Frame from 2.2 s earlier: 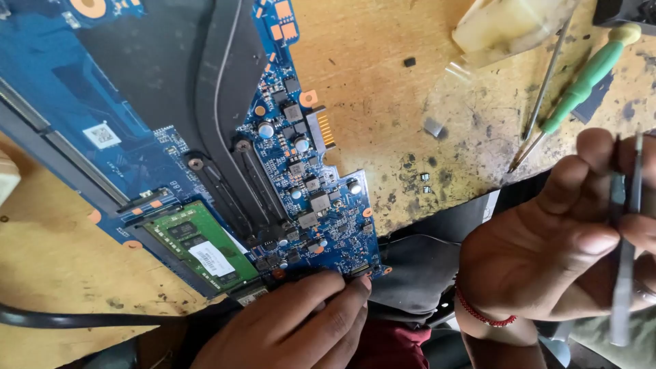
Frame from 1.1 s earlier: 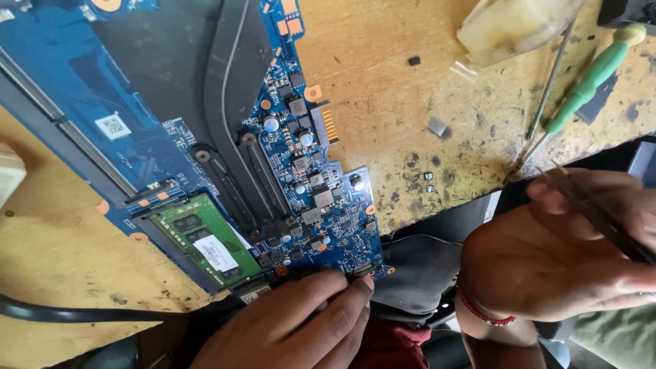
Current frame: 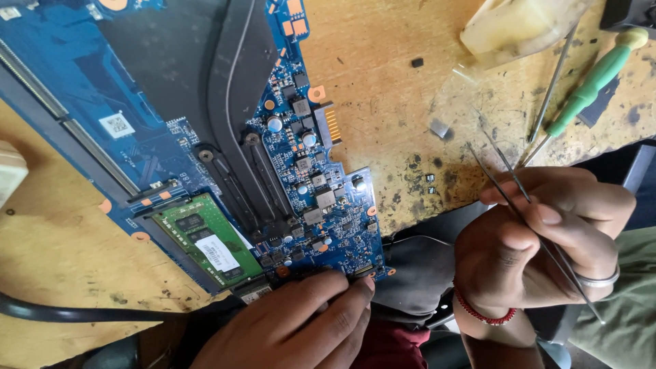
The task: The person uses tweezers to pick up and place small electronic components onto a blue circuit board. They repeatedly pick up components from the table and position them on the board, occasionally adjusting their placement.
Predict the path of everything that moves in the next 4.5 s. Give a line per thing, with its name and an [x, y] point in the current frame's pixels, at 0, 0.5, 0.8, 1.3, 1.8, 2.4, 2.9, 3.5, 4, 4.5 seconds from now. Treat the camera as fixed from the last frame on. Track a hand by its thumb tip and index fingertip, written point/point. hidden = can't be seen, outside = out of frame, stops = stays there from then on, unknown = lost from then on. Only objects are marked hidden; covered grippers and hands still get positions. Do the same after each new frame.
metal tweezers: [535, 220] [530, 212] [561, 215] [543, 193] [542, 192] [544, 189] [542, 186] [541, 182] [543, 182] [480, 252]
tiny square black chip with silver pads: hidden hidden hidden hidden [434, 175] [432, 166] [432, 161] stops
left hand: [366, 339]/[380, 292] [366, 335]/[381, 293] [367, 336]/[382, 292] [364, 331]/[381, 291] [364, 331]/[380, 290] [367, 339]/[378, 295] [364, 329]/[377, 293] [363, 333]/[378, 290] [365, 331]/[377, 292] [364, 342]/[369, 310]
right hand: [519, 232]/[529, 209] [511, 196]/[539, 196] [540, 206]/[566, 197] [529, 195]/[582, 176] [529, 191]/[580, 182] [526, 187]/[578, 177] [526, 185]/[586, 171] [527, 182]/[583, 162] [535, 183]/[589, 162] [470, 273]/[497, 261]

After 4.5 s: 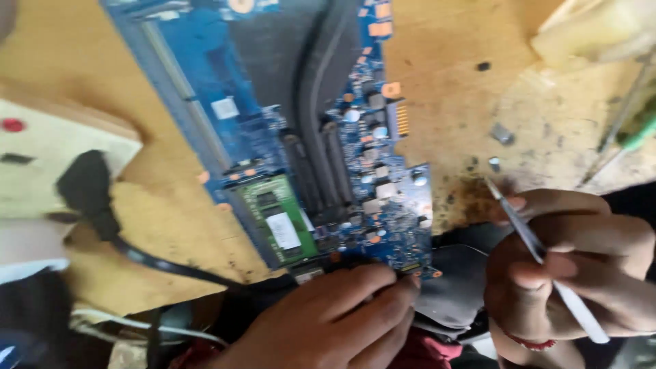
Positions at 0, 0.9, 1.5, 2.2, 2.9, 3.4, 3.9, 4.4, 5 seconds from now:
metal tweezers: [543, 256] [454, 262] [531, 257] [632, 201] [614, 188] [612, 181] [615, 176] [609, 217] [540, 279]
tiny square black chip with silver pads: [494, 162] [494, 162] [494, 162] [494, 162] [494, 162] [494, 162] [494, 162] [467, 180] [432, 204]
left hand: [412, 334]/[417, 304] [399, 322]/[412, 296] [401, 333]/[411, 301] [405, 336]/[427, 290] [406, 334]/[425, 290] [412, 332]/[423, 297] [414, 329]/[422, 301] [416, 331]/[420, 300] [403, 348]/[415, 305]
right hand: [531, 276]/[561, 268] [439, 273]/[436, 265] [520, 265]/[556, 247] [640, 218]/[652, 195] [618, 193]/[635, 185] [619, 182]/[633, 176] [625, 180]/[636, 170] [623, 239]/[624, 226] [532, 279]/[541, 271]

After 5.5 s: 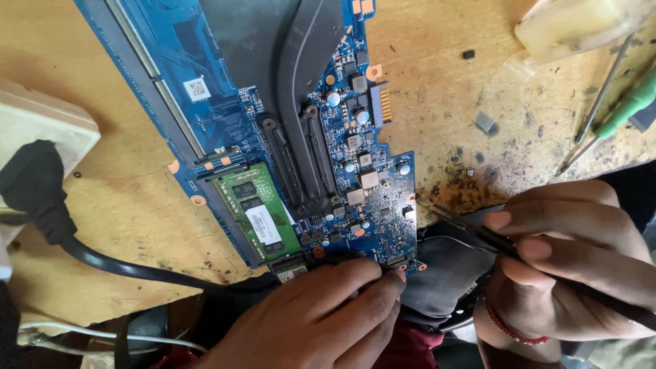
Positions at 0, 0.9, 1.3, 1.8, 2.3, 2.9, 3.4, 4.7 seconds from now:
metal tweezers: [531, 261] [533, 267] [540, 252] [553, 229] [650, 190] [634, 200] [521, 216] [492, 200]
tiny square black chip with silver pads: [418, 196] [420, 189] [420, 189] [431, 206] [597, 215] [555, 221] [386, 216] [375, 189]
left hand: [396, 336]/[405, 298] [393, 323]/[407, 286] [394, 336]/[408, 296] [394, 322]/[405, 294] [404, 329]/[404, 301] [390, 331]/[399, 305] [394, 336]/[397, 301] [387, 318]/[396, 292]
right hand: [529, 262]/[535, 260] [508, 264]/[532, 246] [525, 249]/[538, 232] [565, 235]/[570, 229] outside/[652, 181] outside/[645, 187] [532, 229]/[537, 200] [480, 207]/[499, 193]

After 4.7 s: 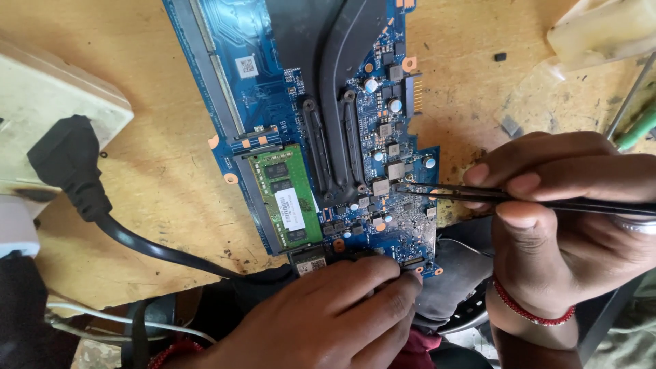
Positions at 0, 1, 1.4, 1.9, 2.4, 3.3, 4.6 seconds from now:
metal tweezers: [525, 199] [520, 199] [521, 198] [521, 197] [520, 197] [519, 197] [545, 196]
right hand: [515, 203]/[530, 194] [508, 203]/[531, 192] [507, 203]/[528, 188] [506, 196]/[528, 186] [510, 200]/[528, 184] [513, 200]/[526, 187] [574, 203]/[571, 183]

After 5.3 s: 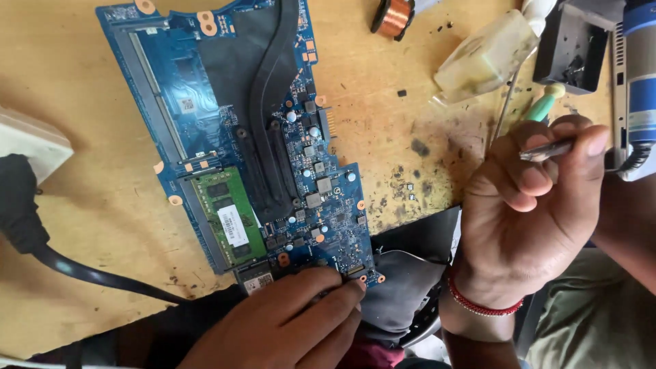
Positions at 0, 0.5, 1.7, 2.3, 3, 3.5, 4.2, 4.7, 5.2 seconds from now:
metal tweezers: [562, 147] [557, 142] [502, 166] [492, 167] [456, 192] [457, 163] [509, 157] [572, 129] [565, 144]
tiny square black chip with silver pads: hidden hidden hidden hidden [346, 204] [368, 155] stops
left hand: [352, 325]/[361, 303] [353, 325]/[360, 304] [354, 321]/[357, 300] [357, 320]/[355, 300] [358, 326]/[359, 301] [359, 320]/[359, 302] [350, 324]/[361, 298] [397, 350]/[384, 320] [381, 322]/[384, 305]
right hand: [589, 148]/[569, 135] [597, 139]/[565, 131] [540, 153]/[521, 153] [532, 156]/[508, 153] [444, 202]/[459, 183] [448, 157]/[464, 156] [527, 163]/[527, 152] [556, 126]/[580, 125] [543, 132]/[553, 130]

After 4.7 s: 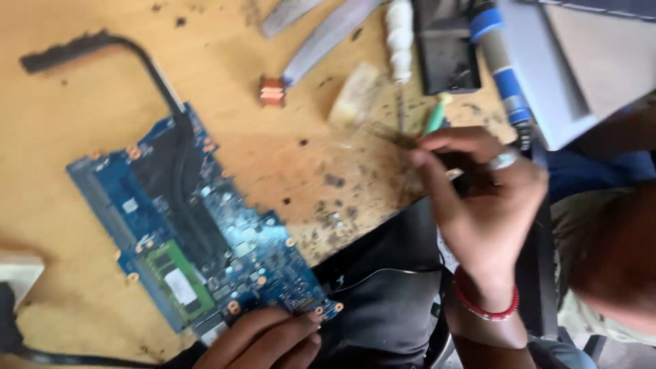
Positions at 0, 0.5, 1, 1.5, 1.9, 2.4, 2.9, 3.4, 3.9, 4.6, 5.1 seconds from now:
metal tweezers: [420, 147] [414, 161] [425, 143] [430, 134] [430, 119] [426, 121] [427, 122] [431, 116] [431, 116] [418, 115] [410, 120]
left hand: outside/[332, 346] [332, 348]/[335, 331] [331, 345]/[336, 326] [332, 347]/[336, 325] [330, 345]/[337, 323] [333, 347]/[339, 327] [334, 341]/[339, 326] [328, 343]/[337, 322] [335, 350]/[337, 334] [339, 354]/[336, 333] [331, 364]/[335, 333]
right hand: [411, 147]/[422, 143] [394, 157]/[401, 153] [419, 140]/[416, 133] [437, 138]/[425, 129] [427, 117]/[416, 99] [423, 118]/[408, 107] [430, 117]/[405, 112] [443, 117]/[424, 106] [442, 119]/[424, 102] [431, 117]/[413, 106] [432, 124]/[408, 114]

